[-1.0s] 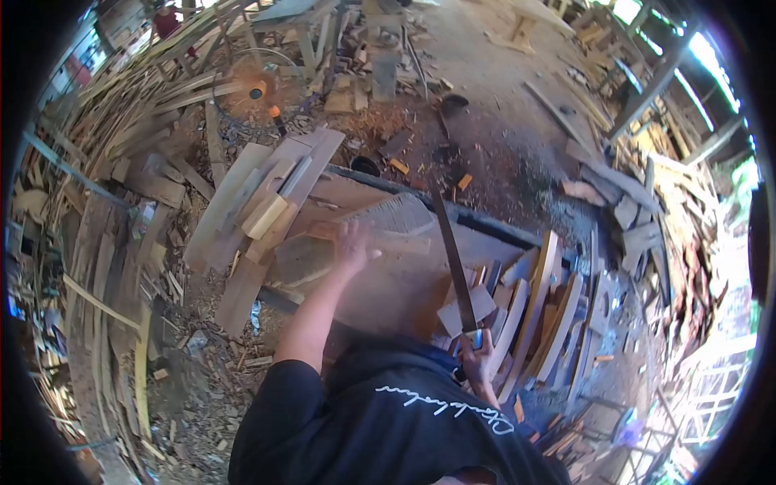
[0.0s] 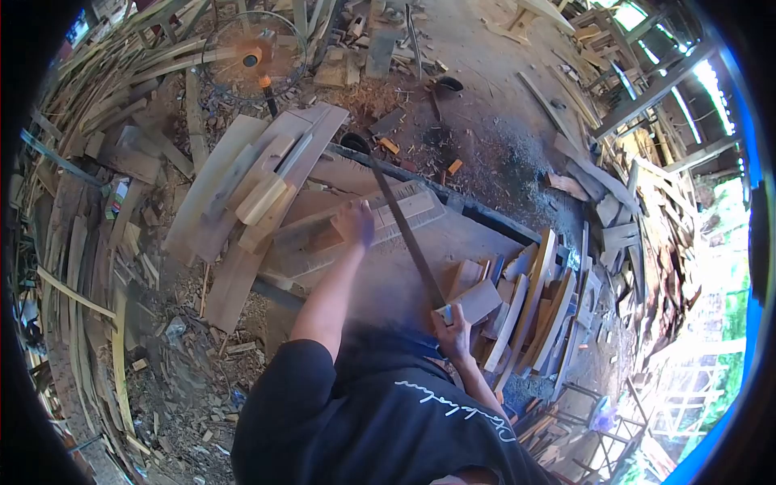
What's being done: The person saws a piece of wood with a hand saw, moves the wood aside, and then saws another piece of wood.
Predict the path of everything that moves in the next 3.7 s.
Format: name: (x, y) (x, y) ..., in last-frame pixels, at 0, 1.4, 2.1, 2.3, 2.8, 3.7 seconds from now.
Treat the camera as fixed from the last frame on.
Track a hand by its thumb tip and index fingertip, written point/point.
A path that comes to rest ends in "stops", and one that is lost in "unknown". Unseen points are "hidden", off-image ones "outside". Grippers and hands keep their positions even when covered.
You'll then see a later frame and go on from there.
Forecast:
hand saw: (410, 240) (400, 260) (382, 216) (395, 245) (395, 250) (395, 238)
right hand: (435, 313)/(445, 315) (406, 289)/(417, 287) (400, 278)/(414, 279) (420, 315)/(432, 315) (417, 318)/(427, 319) (423, 308)/(436, 311)

